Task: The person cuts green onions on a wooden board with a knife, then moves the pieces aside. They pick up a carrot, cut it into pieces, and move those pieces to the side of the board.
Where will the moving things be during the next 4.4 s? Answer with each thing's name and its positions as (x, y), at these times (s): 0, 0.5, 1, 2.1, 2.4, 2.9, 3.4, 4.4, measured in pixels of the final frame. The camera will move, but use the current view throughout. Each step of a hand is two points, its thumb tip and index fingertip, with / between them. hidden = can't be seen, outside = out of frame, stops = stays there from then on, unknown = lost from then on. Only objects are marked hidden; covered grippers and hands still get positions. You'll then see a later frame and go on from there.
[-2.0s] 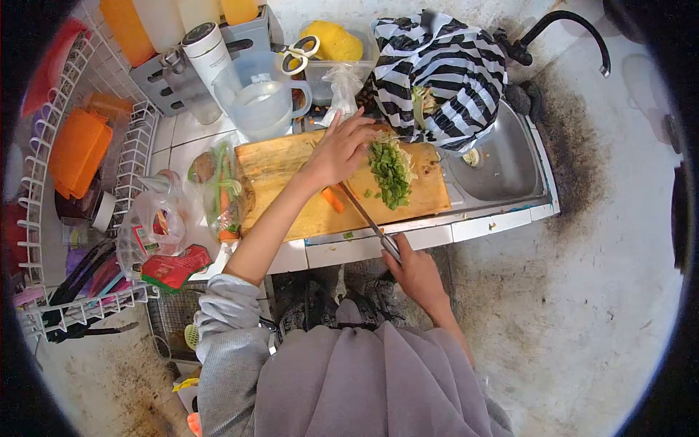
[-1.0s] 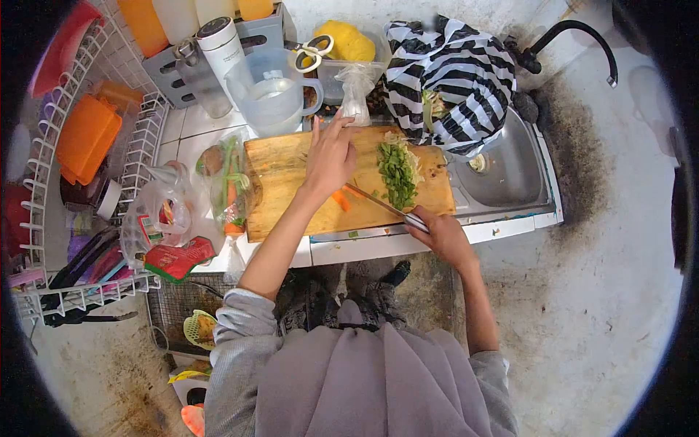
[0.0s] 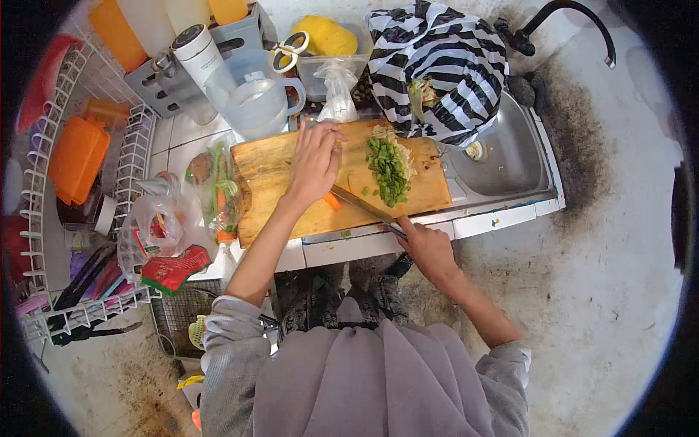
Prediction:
large steel kitchen knife: (367, 208) (371, 203) (370, 206) (363, 215) (359, 216) (368, 211) (410, 184) (405, 209)
left hand: (333, 151)/(340, 140) (339, 137)/(348, 124) (336, 146)/(343, 134) (341, 151)/(350, 139) (343, 153)/(352, 142) (356, 139)/(363, 130) (335, 182)/(336, 168) (346, 190)/(339, 184)
right hand: (397, 238)/(402, 219) (397, 233)/(406, 217) (396, 234)/(407, 222) (386, 247)/(397, 235) (382, 250)/(392, 239) (392, 248)/(403, 241) (423, 233)/(430, 229) (414, 270)/(419, 265)

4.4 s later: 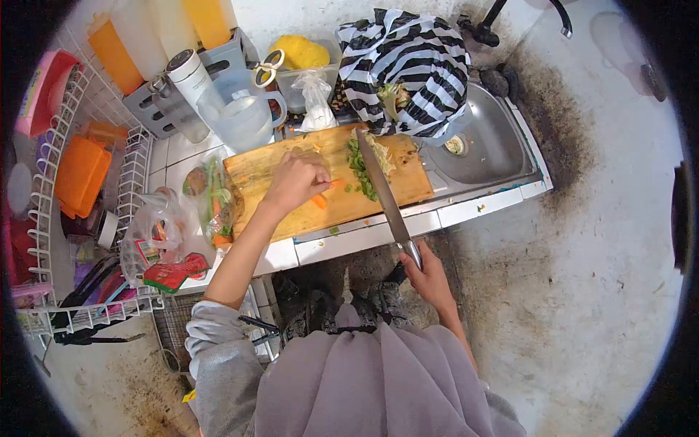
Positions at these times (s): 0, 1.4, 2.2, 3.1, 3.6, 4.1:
large steel kitchen knife: (387, 200) (350, 215) (346, 214) (345, 213) (346, 218) (349, 207)
thin carrot strips: (332, 184) (333, 188) (332, 192) (348, 182) stops
left hand: (330, 188)/(323, 183) (332, 198)/(326, 181) (331, 197)/(326, 192) (337, 156)/(334, 154) (370, 142)/(362, 131) (321, 128)/(322, 122)
right hand: (402, 256)/(407, 253) (367, 273)/(376, 268) (358, 271)/(373, 266) (359, 269)/(375, 262) (358, 271)/(374, 263) (374, 261)/(384, 252)

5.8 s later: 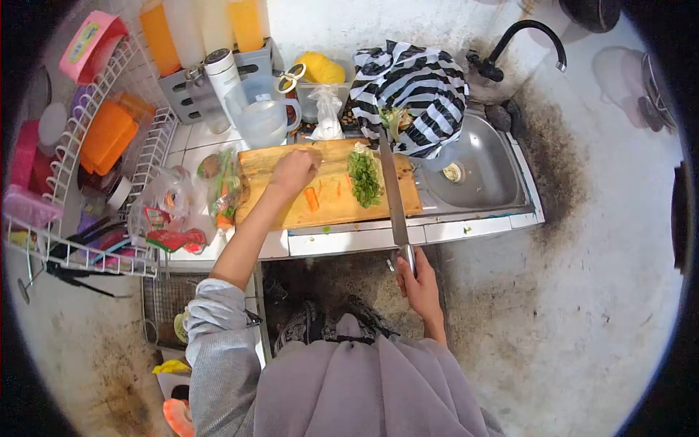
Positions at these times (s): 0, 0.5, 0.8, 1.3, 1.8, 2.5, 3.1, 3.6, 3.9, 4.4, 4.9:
large steel kitchen knife: (395, 204) (422, 198) (412, 207) (369, 216) (352, 216) (348, 221) (272, 389) outside outside (261, 426) (328, 281)
peeled carrot piece: (311, 199) (311, 199) (311, 199) (316, 201) (293, 196) (317, 187) stops
left hand: (310, 169)/(314, 166) (323, 196)/(312, 174) (330, 182)/(324, 172) (320, 209)/(308, 192) (294, 205)/(280, 193) (333, 260)/(326, 252) (335, 399)/(319, 386) outside outside outside (346, 366)/(343, 353)
right hand: (400, 259)/(400, 256) (435, 253)/(431, 254) (432, 251)/(429, 253) (403, 258)/(399, 255) (373, 257)/(374, 253) (373, 260)/(364, 248) (326, 394)/(324, 389) outside outside outside/(298, 434) (364, 322)/(357, 305)

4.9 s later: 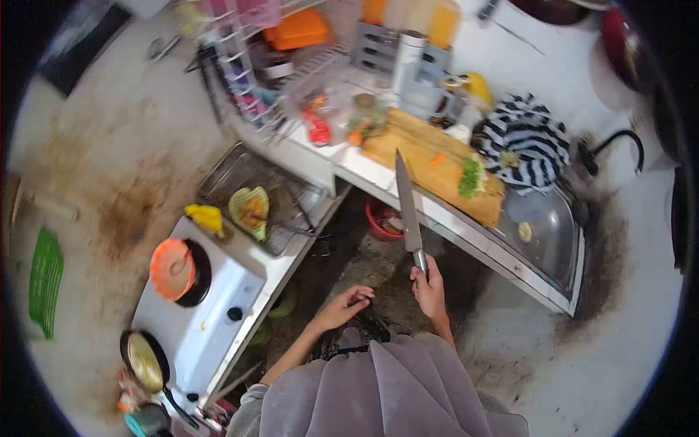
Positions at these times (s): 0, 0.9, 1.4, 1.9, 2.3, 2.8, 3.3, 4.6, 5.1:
large steel kitchen knife: (411, 219) (454, 206) (443, 182) (440, 175) (444, 167) (445, 172) (442, 168) (445, 173) (442, 165)
left hand: (368, 304)/(373, 291) (435, 161)/(436, 154) (434, 163)/(432, 157) stops
right hand: (415, 268)/(416, 254) (443, 256)/(452, 245) (438, 225)/(450, 209) (428, 218)/(442, 206) (436, 205)/(448, 195) (436, 213)/(447, 204) (434, 209)/(446, 200) (442, 214)/(452, 203) (436, 203)/(446, 194)

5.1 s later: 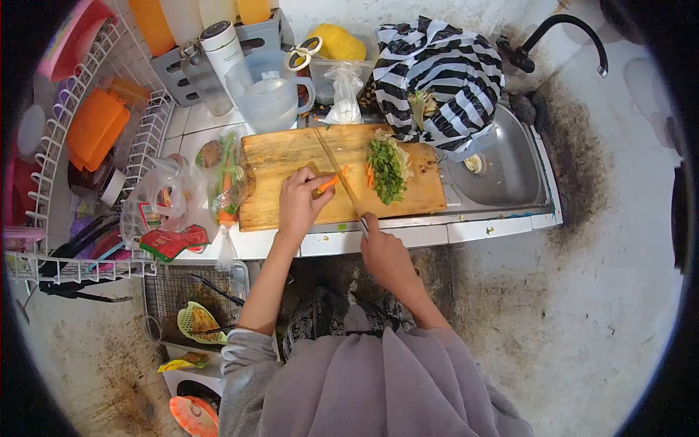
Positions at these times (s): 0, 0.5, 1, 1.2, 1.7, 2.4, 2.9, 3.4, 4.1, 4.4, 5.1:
large steel kitchen knife: (344, 184) (348, 188) (340, 182) (339, 177) (346, 188) (340, 182) (348, 186) (341, 186) (341, 170) (352, 189) (351, 196)
right hand: (363, 239)/(369, 218) (370, 249)/(376, 226) (363, 240)/(368, 217) (360, 233)/(366, 210) (367, 247)/(373, 223) (367, 241)/(370, 219) (367, 245)/(374, 219) (361, 246)/(365, 221) (356, 220)/(362, 199) (363, 242)/(369, 226) (367, 251)/(376, 232)

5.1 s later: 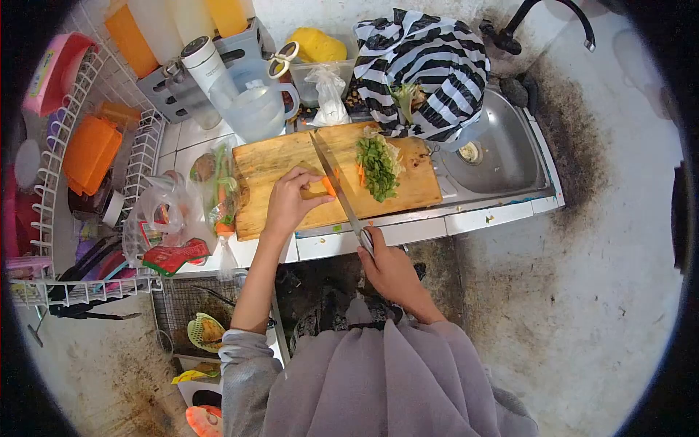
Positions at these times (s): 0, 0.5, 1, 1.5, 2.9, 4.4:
large steel kitchen knife: (342, 197) (343, 208) (343, 208) (343, 206) (349, 200) (353, 208)
peeled carrot piece: (329, 186) (331, 192) (331, 192) (331, 192) (306, 190) (330, 189)
left hand: (332, 199)/(317, 180) (363, 133)/(361, 122) (368, 143)/(364, 129) (367, 141)/(364, 131) (323, 195)/(308, 175) (354, 135)/(352, 119)
right hand: (362, 250)/(370, 230) (354, 255)/(366, 236) (353, 255)/(364, 240) (353, 255)/(366, 239) (371, 257)/(377, 239) (380, 255)/(387, 241)

